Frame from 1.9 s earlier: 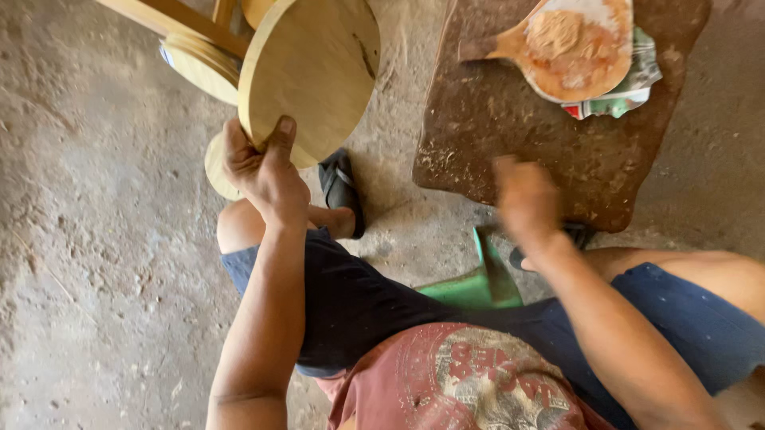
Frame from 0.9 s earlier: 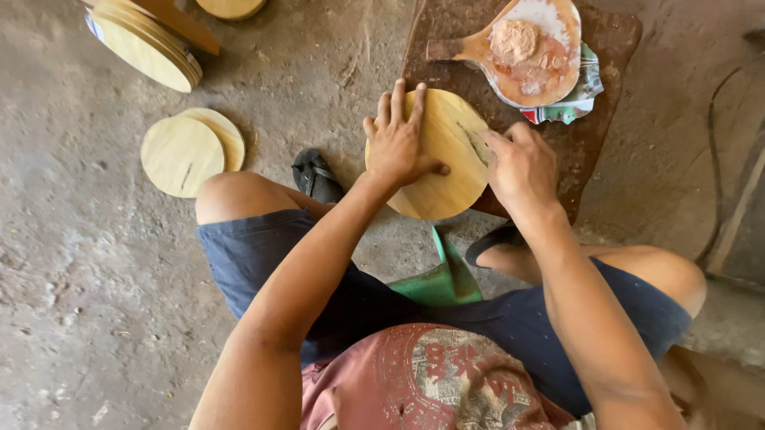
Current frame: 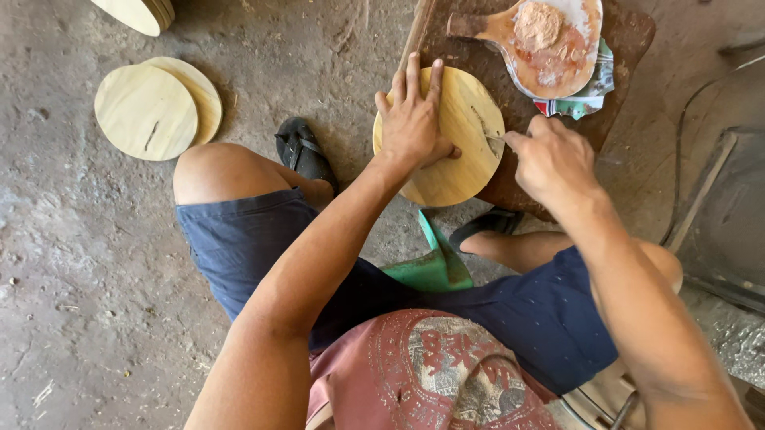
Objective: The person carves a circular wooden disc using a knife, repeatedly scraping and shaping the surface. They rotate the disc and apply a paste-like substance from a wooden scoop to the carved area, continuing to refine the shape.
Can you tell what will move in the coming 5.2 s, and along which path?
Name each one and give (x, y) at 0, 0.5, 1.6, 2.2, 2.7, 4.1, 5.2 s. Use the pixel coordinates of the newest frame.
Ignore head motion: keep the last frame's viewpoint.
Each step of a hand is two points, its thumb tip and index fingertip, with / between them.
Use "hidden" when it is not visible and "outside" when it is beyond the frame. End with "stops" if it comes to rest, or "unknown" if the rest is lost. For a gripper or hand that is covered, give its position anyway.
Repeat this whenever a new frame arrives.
round wooden disc with a dark crack: (440, 136) (442, 137) (442, 133) (438, 134) (438, 135) (432, 142) (340, 55)
steel knife with a dark handle: (538, 148) hidden (534, 152) (547, 155) (551, 148) (558, 165) (524, 138)
left hand: (454, 158)/(434, 59) (458, 159)/(436, 60) (459, 156)/(436, 56) (455, 157)/(436, 58) (450, 158)/(442, 57) (428, 125)/(402, 37) (319, 87)/(299, 96)
right hand: (526, 152)/(505, 136) (526, 141)/(511, 132) (502, 135)/(502, 129) (516, 142)/(505, 130) (527, 154)/(506, 142) (542, 158)/(537, 144) (438, 182)/(434, 160)

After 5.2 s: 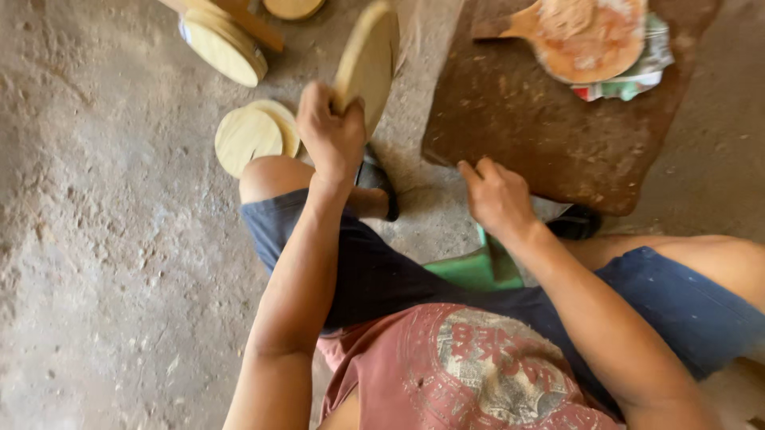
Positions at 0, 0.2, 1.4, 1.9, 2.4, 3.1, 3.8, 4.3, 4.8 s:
round wooden disc with a dark crack: (365, 69) (330, 75) (544, 75) (573, 111) outside (365, 53) (361, 9) (467, 133) (470, 146)
steel knife with a dark handle: (572, 120) (566, 117) (674, 71) (702, 112) (609, 107) (558, 133) (569, 122) (606, 154) (548, 173)
left hand: (353, 97)/(334, 104) (321, 86)/(301, 104) (418, 117)/(392, 69) (450, 111)/(440, 119) outside (371, 75)/(363, 59) (322, 7)/(322, 6) (436, 93)/(425, 85) (478, 150)/(453, 70)
right hand: (484, 175)/(478, 155) (567, 130)/(568, 123) (597, 87)/(607, 68) (667, 108)/(648, 98) (589, 127)/(583, 112) (553, 140)/(546, 132) (571, 128)/(574, 118) (602, 154)/(603, 134) (539, 181)/(530, 151)

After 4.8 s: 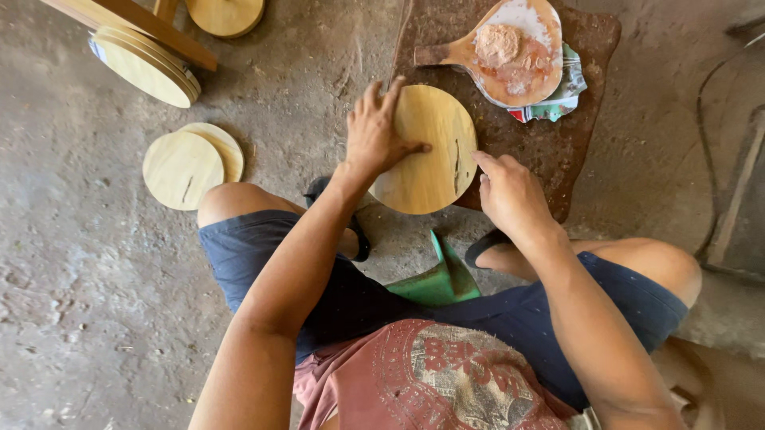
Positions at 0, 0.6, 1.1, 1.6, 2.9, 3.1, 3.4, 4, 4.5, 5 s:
round wooden disc with a dark crack: (420, 149) (421, 141) (414, 135) (269, 42) (407, 139) (406, 137) (408, 138) (412, 145) stops
steel knife with a dark handle: (493, 171) (493, 178) (516, 162) (480, 149) (478, 191) (483, 146) (487, 158) (472, 200) (486, 197) (485, 200)
left hand: (428, 152)/(398, 76) (436, 142)/(406, 71) (392, 131)/(386, 116) (260, 68)/(244, 77) (383, 126)/(355, 127) (386, 124)/(357, 125) (388, 126)/(359, 124) (392, 127)/(362, 124) (398, 126)/(364, 118) (401, 122)/(367, 113)
right hand: (486, 179)/(476, 152) (494, 185)/(481, 167) (515, 172)/(511, 145) (489, 168)/(479, 142) (482, 202)/(478, 176) (488, 163)/(484, 138) (491, 171)/(484, 152) (475, 223)/(472, 184) (488, 206)/(483, 186) (474, 228)/(476, 185)

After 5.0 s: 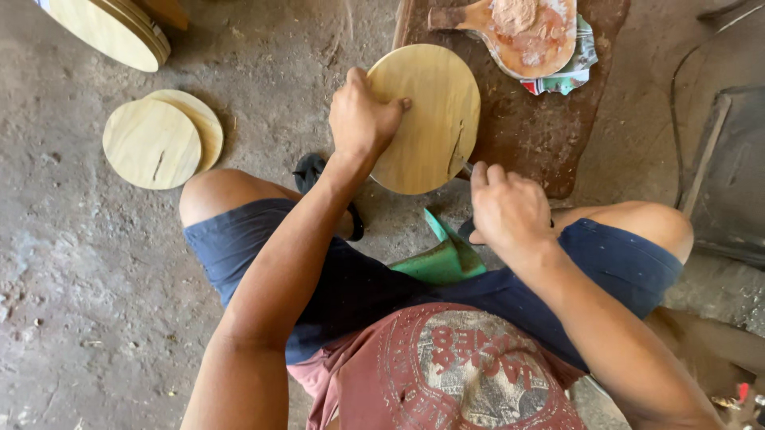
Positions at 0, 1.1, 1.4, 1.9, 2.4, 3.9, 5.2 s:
round wooden disc with a dark crack: (420, 119) (344, 38) (368, 75) (422, 120) (415, 125) (417, 120) (444, 130)
steel knife with a dark handle: (493, 184) (512, 169) (513, 164) (561, 127) (513, 153) (514, 141) (583, 140)
left hand: (407, 98)/(368, 86) (346, 95)/(336, 72) (342, 84)/(350, 76) (378, 84)/(369, 90) (418, 135)/(389, 48) (429, 125)/(410, 50) (397, 176)/(430, 144)
right hand: (480, 213)/(484, 169) (513, 181)/(507, 162) (514, 176)/(508, 157) (542, 127)/(551, 127) (471, 141)/(474, 130) (478, 133)/(477, 123) (591, 154)/(589, 146)

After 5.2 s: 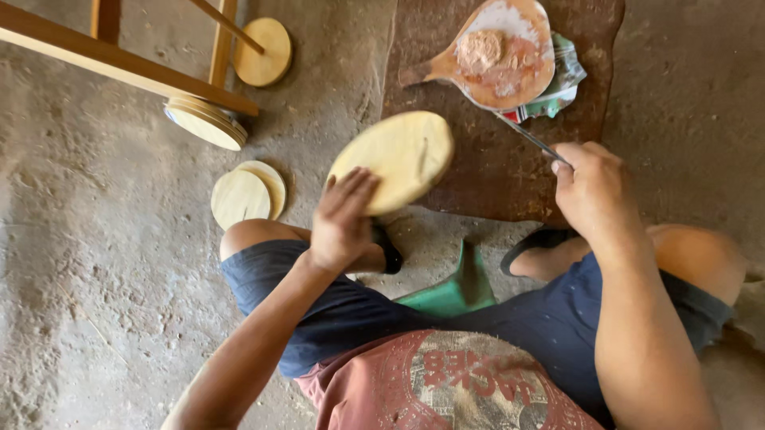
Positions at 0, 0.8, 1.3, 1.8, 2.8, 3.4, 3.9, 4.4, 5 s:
round wooden disc with a dark crack: (391, 164) (400, 161) (400, 161) (412, 153) (390, 147) (393, 133) (393, 133) (393, 133) (361, 148)
steel knife with a dark handle: (546, 149) (555, 148) (545, 141) (543, 150) (534, 151) (536, 89) (517, 69) (538, 75) (498, 161)
left hand: (360, 207)/(376, 178) (464, 283)/(494, 264) outside (389, 149)/(356, 142) (365, 151)/(342, 120) (430, 74)/(414, 51) (426, 68)/(412, 48) (357, 140)/(315, 145) (330, 165)/(334, 161)
right hand: (557, 162)/(556, 154) (555, 154)/(561, 157) (544, 153)/(546, 161) (539, 155)/(547, 151) (530, 151)/(530, 143) (531, 87)/(523, 70) (524, 81)/(513, 63) (539, 71)/(531, 64) (493, 156)/(486, 142)

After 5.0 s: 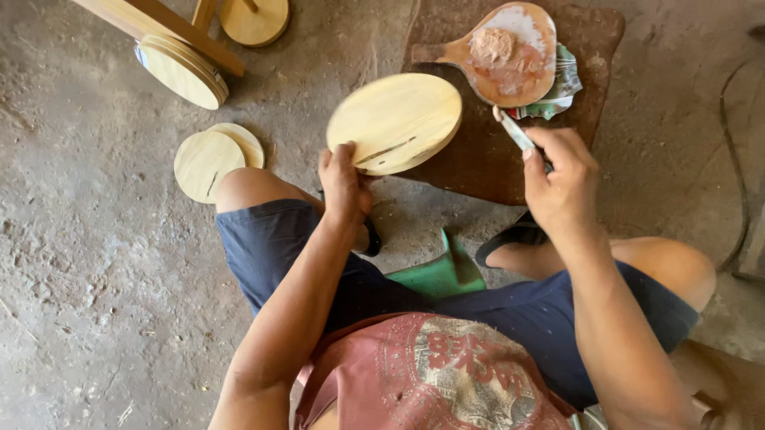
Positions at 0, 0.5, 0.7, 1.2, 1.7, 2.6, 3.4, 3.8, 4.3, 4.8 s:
round wooden disc with a dark crack: (394, 123) (416, 122) (413, 120) (416, 119) (414, 118) (402, 98) (410, 102) (416, 113) (409, 107) (404, 107)
steel knife with a dark handle: (534, 153) (489, 169) (478, 175) (494, 166) (474, 183) (487, 191) (498, 186) (505, 179) (470, 186) (471, 177)
left hand: (348, 139)/(349, 136) (388, 153)/(386, 142) (387, 150)/(383, 141) (390, 150)/(380, 142) (391, 149)/(383, 138) (388, 149)/(360, 131) (386, 148)/(360, 129) (382, 148)/(368, 135) (375, 147)/(364, 138) (374, 147)/(362, 136)
right hand: (529, 148)/(527, 133) (480, 171)/(482, 149) (467, 180)/(474, 154) (494, 174)/(490, 152) (470, 187)/(467, 162) (474, 185)/(473, 168) (487, 175)/(488, 160) (499, 172)/(501, 154) (462, 188)/(464, 166) (470, 178)/(470, 157)

